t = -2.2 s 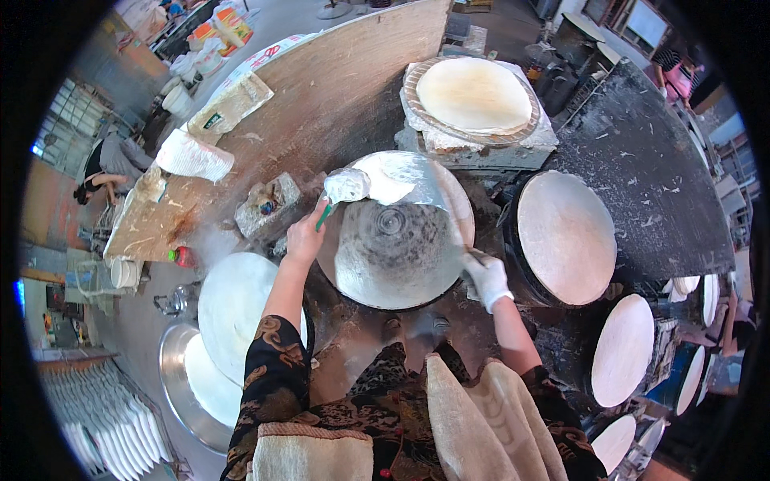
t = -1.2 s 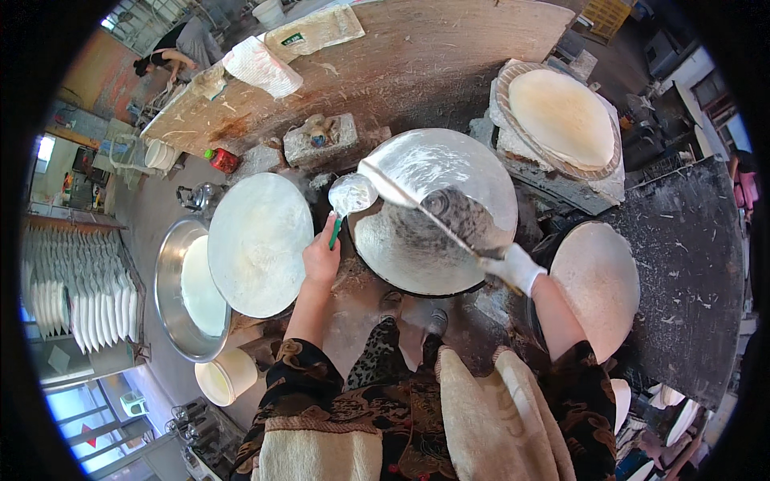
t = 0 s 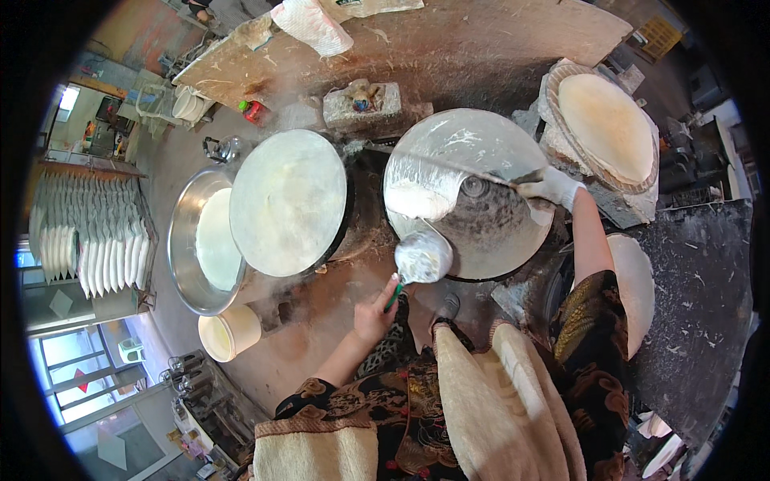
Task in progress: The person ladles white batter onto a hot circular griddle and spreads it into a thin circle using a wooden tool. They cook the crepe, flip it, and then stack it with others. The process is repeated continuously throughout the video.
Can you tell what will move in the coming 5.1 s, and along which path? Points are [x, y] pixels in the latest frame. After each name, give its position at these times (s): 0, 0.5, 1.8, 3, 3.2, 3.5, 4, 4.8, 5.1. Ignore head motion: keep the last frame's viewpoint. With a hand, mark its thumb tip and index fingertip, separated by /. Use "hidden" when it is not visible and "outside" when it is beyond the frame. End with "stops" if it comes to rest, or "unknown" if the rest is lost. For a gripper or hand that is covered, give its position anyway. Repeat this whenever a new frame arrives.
metal ladle with green handle: [416, 266] [259, 257] [257, 224] [320, 213] [336, 209] [351, 206] [362, 216] [391, 228] [397, 205]
long flat wooden spreader: [463, 170] [440, 204] [445, 206] [501, 223] [484, 229] [522, 204] [521, 181] [540, 210] [482, 202]
left hand: [391, 297]/[391, 275] [289, 272]/[285, 270] [255, 250]/[271, 232] [312, 244]/[324, 233] [322, 240]/[337, 228] [335, 242]/[351, 229] [344, 253]/[361, 240] [379, 251]/[389, 246] [393, 224]/[391, 227]
right hand: [524, 200]/[526, 202] [518, 202]/[518, 200] [445, 273]/[455, 269] [512, 289]/[519, 289] [510, 280]/[516, 277] [530, 262]/[538, 262] [509, 245]/[522, 235] [524, 245]/[528, 235] [494, 267]/[498, 253]

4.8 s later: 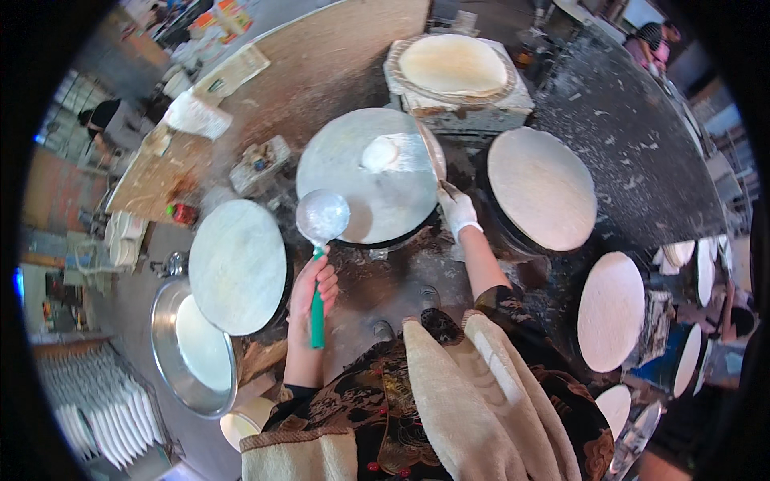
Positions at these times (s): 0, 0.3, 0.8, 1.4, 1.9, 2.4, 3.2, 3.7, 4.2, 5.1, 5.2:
metal ladle with green handle: [321, 233] [319, 219] [344, 192] [318, 194] [369, 193] [440, 247] [429, 211] [395, 232] [361, 271] [317, 247] [315, 245]
long flat wooden spreader: [431, 158] [384, 180] [401, 209] [410, 176] [393, 269] [407, 257] [406, 235] [379, 263] [354, 305] [308, 275] [306, 273]
thin round crepe: [541, 189] [541, 189] [541, 189] [541, 189] [541, 189] [541, 189] [541, 189] [541, 189] [534, 189] [538, 132] [521, 115]
left hand: [322, 257]/[327, 249] [324, 235]/[324, 239] [356, 210]/[355, 212] [322, 214]/[326, 221] [353, 212]/[375, 209] [420, 274]/[414, 281] [417, 239]/[427, 225] [392, 263]/[396, 247] [362, 303]/[363, 301] [323, 282]/[325, 265] [322, 276]/[323, 272]
right hand: [435, 190]/[436, 183] [425, 222]/[422, 212] [416, 255]/[418, 240] [411, 242]/[411, 234] [423, 311]/[425, 292] [442, 297]/[436, 288] [604, 363]/[600, 357] [600, 226]/[599, 220] [572, 187]/[579, 186] [574, 86]/[579, 87] [566, 67]/[573, 69]

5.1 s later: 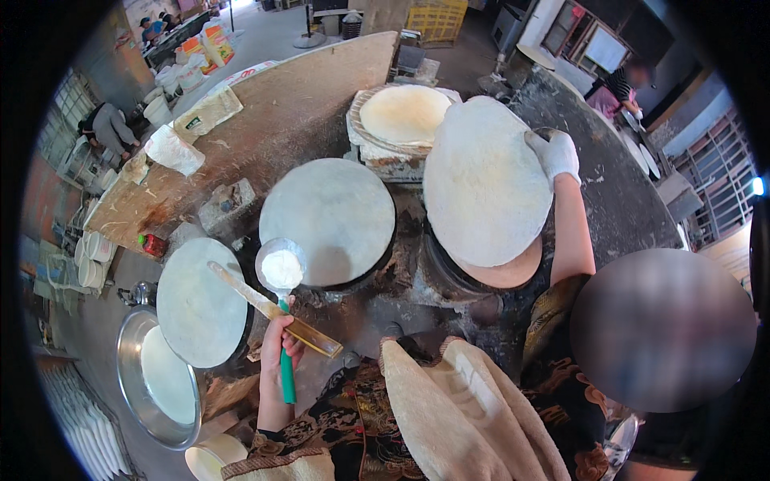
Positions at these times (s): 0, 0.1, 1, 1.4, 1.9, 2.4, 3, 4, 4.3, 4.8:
metal ladle with green handle: [282, 285] [280, 282] [267, 270] [250, 281] [182, 380] [188, 392] [156, 362] [102, 377] [109, 362] [191, 307]
long flat wooden spreader: [272, 310] [271, 308] [266, 298] [247, 306] [165, 359] [201, 381] [188, 369] [151, 348] [156, 321] [267, 288]
thin round crepe: [487, 182] [474, 166] [418, 118] stops
left hand: [286, 317]/[288, 302] [285, 311]/[286, 308] [276, 301]/[276, 299] [274, 307]/[272, 300] [192, 382]/[202, 391] [194, 401]/[197, 401] [165, 368]/[168, 372] [107, 384]/[109, 389] [117, 383]/[120, 375] [185, 330]/[193, 328]
right hand: [527, 135]/[533, 136] [522, 117]/[529, 118] [428, 145]/[426, 142] [324, 237]/[311, 228] [202, 352]/[201, 343] [209, 375]/[216, 370] [206, 376]/[210, 374] [172, 343]/[180, 348] [185, 328]/[193, 333] [347, 352]/[352, 328]

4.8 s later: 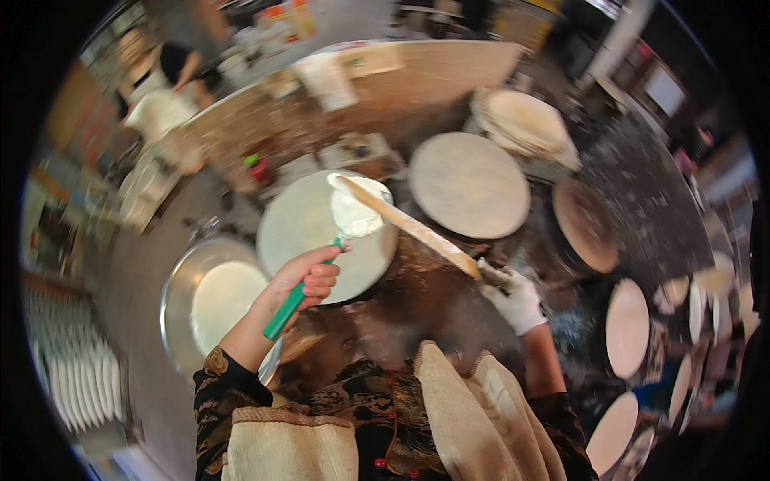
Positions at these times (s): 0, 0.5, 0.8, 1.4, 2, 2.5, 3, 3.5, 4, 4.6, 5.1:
metal ladle with green handle: [351, 224] [578, 240] [596, 252] [601, 228] [585, 207] [569, 193] [555, 190] [543, 198] [535, 220] [541, 261] [528, 160]
long flat wooden spreader: [415, 228] [561, 283] [587, 284] [595, 279] [599, 257] [599, 245] [584, 223] [571, 224] [566, 220] [585, 225] [576, 217]
left hand: [332, 249]/[344, 249] [564, 249]/[569, 253] [589, 256]/[589, 261] [584, 222]/[597, 217] [562, 203]/[579, 200] [546, 195]/[562, 186] [532, 198]/[547, 186] [525, 216]/[534, 198] [521, 240]/[528, 220] [518, 275]/[533, 257] [536, 192]/[531, 187]
right hand: [491, 296]/[495, 276] [555, 341]/[544, 335] [572, 317]/[559, 312] [583, 301]/[580, 305] [585, 275]/[579, 281] [594, 268]/[586, 273] [590, 257]/[584, 260] [586, 253]/[581, 251] [594, 252]/[589, 257] [601, 237]/[597, 242] [600, 239]/[595, 243]

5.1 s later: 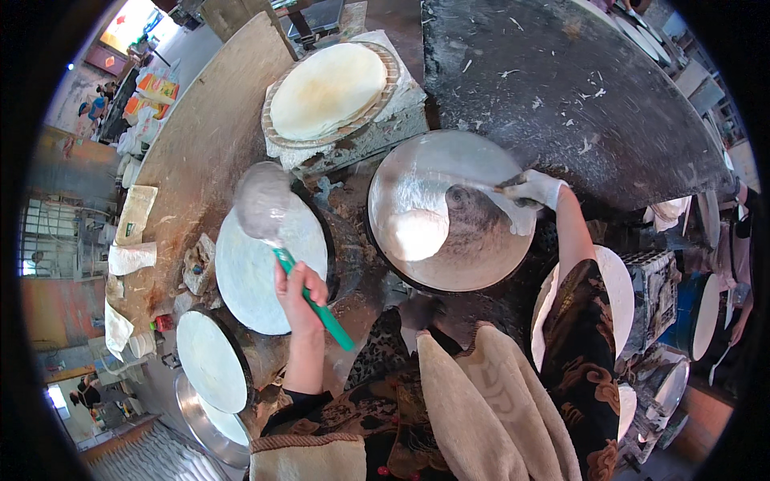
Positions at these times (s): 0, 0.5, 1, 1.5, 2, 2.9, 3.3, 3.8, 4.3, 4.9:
metal ladle with green handle: [271, 228] [242, 258] [253, 227] [241, 245] [248, 236] [315, 220] [345, 235] [390, 235] [419, 181] [420, 196]
long flat wooden spreader: [455, 183] [431, 193] [508, 261] [431, 234] [451, 235] [515, 213] [506, 240] [491, 220] [497, 248] [451, 222]
left hand: [302, 265]/[299, 256] [259, 285]/[259, 267] [263, 257]/[271, 235] [249, 273]/[261, 282] [253, 266]/[266, 246] [307, 260]/[325, 239] [333, 268]/[349, 258] [381, 250]/[389, 252] [416, 197]/[414, 201] [426, 209]/[428, 213]
right hand: [506, 201]/[506, 204] [507, 207]/[509, 210] [558, 306]/[560, 297] [435, 303]/[448, 296] [457, 297]/[468, 293] [520, 275]/[527, 275] [482, 273]/[481, 267] [486, 276]/[487, 267] [491, 289]/[491, 279] [453, 276]/[456, 266]

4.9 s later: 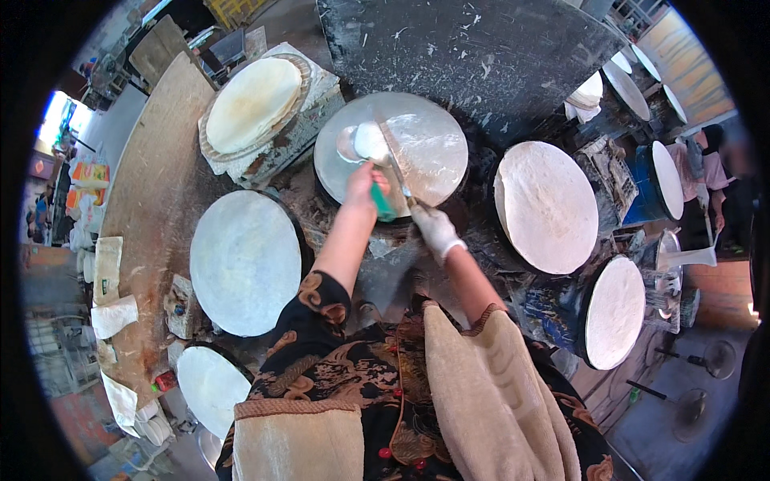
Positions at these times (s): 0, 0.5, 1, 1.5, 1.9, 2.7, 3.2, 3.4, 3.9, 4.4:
metal ladle with green handle: [360, 154] [351, 149] [406, 221] [398, 237] [364, 274] [293, 288] [246, 285] [235, 284] [216, 290] [220, 259]
long flat wooden spreader: [395, 166] [406, 171] [416, 211] [384, 290] [357, 308] [290, 321] [246, 314] [238, 313] [226, 319] [224, 290]
thin round crepe: [546, 208] [546, 208] [546, 208] [551, 211] [552, 206] [565, 137] [328, 83] [272, 51] [257, 105] [259, 95]
left hand: [369, 163]/[372, 166] [349, 165]/[356, 172] [390, 232]/[404, 236] [384, 285]/[397, 257] [362, 298]/[365, 299] [300, 314]/[301, 323] [259, 315]/[260, 296] [249, 312]/[250, 295] [234, 314]/[234, 300] [232, 290]/[232, 274]
right hand: [414, 210]/[414, 205] [417, 232]/[419, 220] [432, 274]/[432, 258] [489, 221]/[508, 204] [525, 231]/[528, 227] [586, 119]/[595, 120] [318, 21]/[333, 12] [294, 7]/[315, 2] [292, 103]/[297, 106] [293, 122]/[295, 125]

